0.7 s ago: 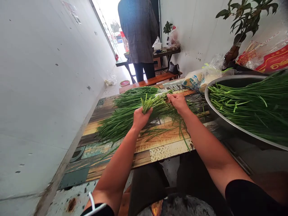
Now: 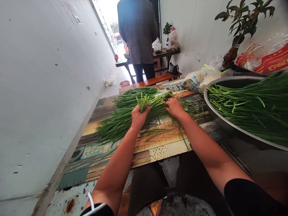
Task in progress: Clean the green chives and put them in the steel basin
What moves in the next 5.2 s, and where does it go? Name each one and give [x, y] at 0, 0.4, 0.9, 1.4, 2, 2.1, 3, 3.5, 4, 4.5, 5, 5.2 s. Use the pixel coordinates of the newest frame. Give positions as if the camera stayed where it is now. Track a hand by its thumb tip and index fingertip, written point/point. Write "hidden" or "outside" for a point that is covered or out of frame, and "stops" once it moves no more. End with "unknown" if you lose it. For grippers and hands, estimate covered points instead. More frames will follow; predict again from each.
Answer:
left hand: [150, 107]/[150, 105] [151, 108]/[150, 106] [154, 110]/[153, 113] [153, 110]/[153, 113] [153, 110]/[152, 110] [153, 111]/[153, 111] [150, 107]/[149, 109] [154, 111]/[153, 113] [154, 110]/[152, 115] [154, 111]/[151, 116] [152, 109]/[151, 113] [150, 107]/[149, 111]
right hand: [167, 108]/[166, 107] [159, 103]/[161, 104] [154, 104]/[159, 105] [168, 93]/[171, 99] [156, 105]/[158, 109] [156, 102]/[158, 106] [165, 110]/[165, 111] [158, 104]/[162, 106] [152, 107]/[160, 109] [161, 95]/[168, 103] [164, 94]/[168, 104] [163, 103]/[166, 108]

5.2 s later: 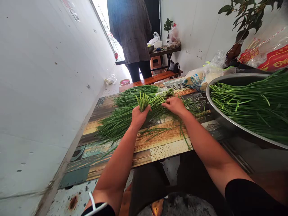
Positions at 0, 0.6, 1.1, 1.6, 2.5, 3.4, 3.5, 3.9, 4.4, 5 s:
right hand: [164, 102]/[167, 107] [157, 105]/[159, 108] [155, 105]/[158, 107] [161, 96]/[163, 99] [160, 97]/[160, 100] [161, 106]/[158, 106] [159, 107]/[156, 107] [163, 94]/[163, 100] [162, 96]/[167, 105] [154, 108]/[154, 108]

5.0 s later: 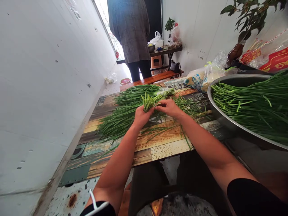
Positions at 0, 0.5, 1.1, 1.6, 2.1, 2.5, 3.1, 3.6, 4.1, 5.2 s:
right hand: [155, 107]/[155, 108] [159, 106]/[156, 105] [161, 96]/[166, 100] [167, 102]/[166, 101] [166, 97]/[166, 98] [166, 101]/[165, 99] [162, 100]/[163, 102] [159, 98]/[161, 100] [160, 101]/[161, 103] [158, 106]/[159, 107]

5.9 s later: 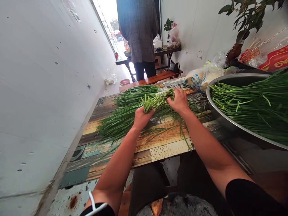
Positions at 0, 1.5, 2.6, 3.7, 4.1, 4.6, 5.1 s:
left hand: [154, 110]/[153, 111] [153, 108]/[151, 112] [149, 104]/[148, 103] [149, 105]/[149, 106] [151, 107]/[151, 107] stops
right hand: [167, 97]/[168, 91] [158, 105]/[158, 107] [158, 106]/[155, 104] [163, 104]/[162, 104] [160, 106]/[160, 107] [158, 105]/[160, 104] [165, 102]/[162, 100]

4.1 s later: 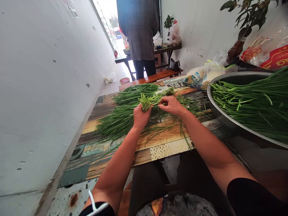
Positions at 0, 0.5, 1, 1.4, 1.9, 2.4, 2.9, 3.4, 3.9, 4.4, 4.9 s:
right hand: [161, 105]/[160, 106] [158, 104]/[160, 103] [165, 101]/[162, 99] [169, 94]/[167, 94] [157, 103]/[159, 106] [168, 91]/[170, 96] [158, 104]/[157, 104] [161, 98]/[162, 98] [156, 105]/[157, 105] [159, 108]/[158, 107] [171, 88]/[172, 95]

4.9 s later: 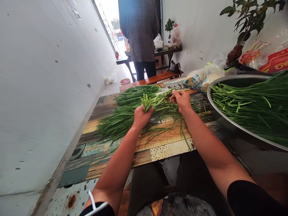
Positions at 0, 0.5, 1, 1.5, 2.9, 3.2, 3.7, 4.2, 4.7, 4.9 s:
left hand: [152, 109]/[152, 109] [152, 108]/[151, 111] [153, 108]/[151, 111] [152, 108]/[151, 111] [151, 107]/[150, 108] [153, 109]/[152, 111] [144, 102]/[145, 104] [145, 103]/[145, 105] [145, 104]/[145, 104] [149, 105]/[148, 107]
right hand: [171, 90]/[172, 96] [158, 107]/[158, 108] [161, 97]/[162, 99] [169, 94]/[171, 95] [166, 98]/[167, 101] [155, 105]/[157, 105] [165, 99]/[164, 99] [161, 103]/[159, 102] [163, 94]/[166, 97] [161, 96]/[163, 98]

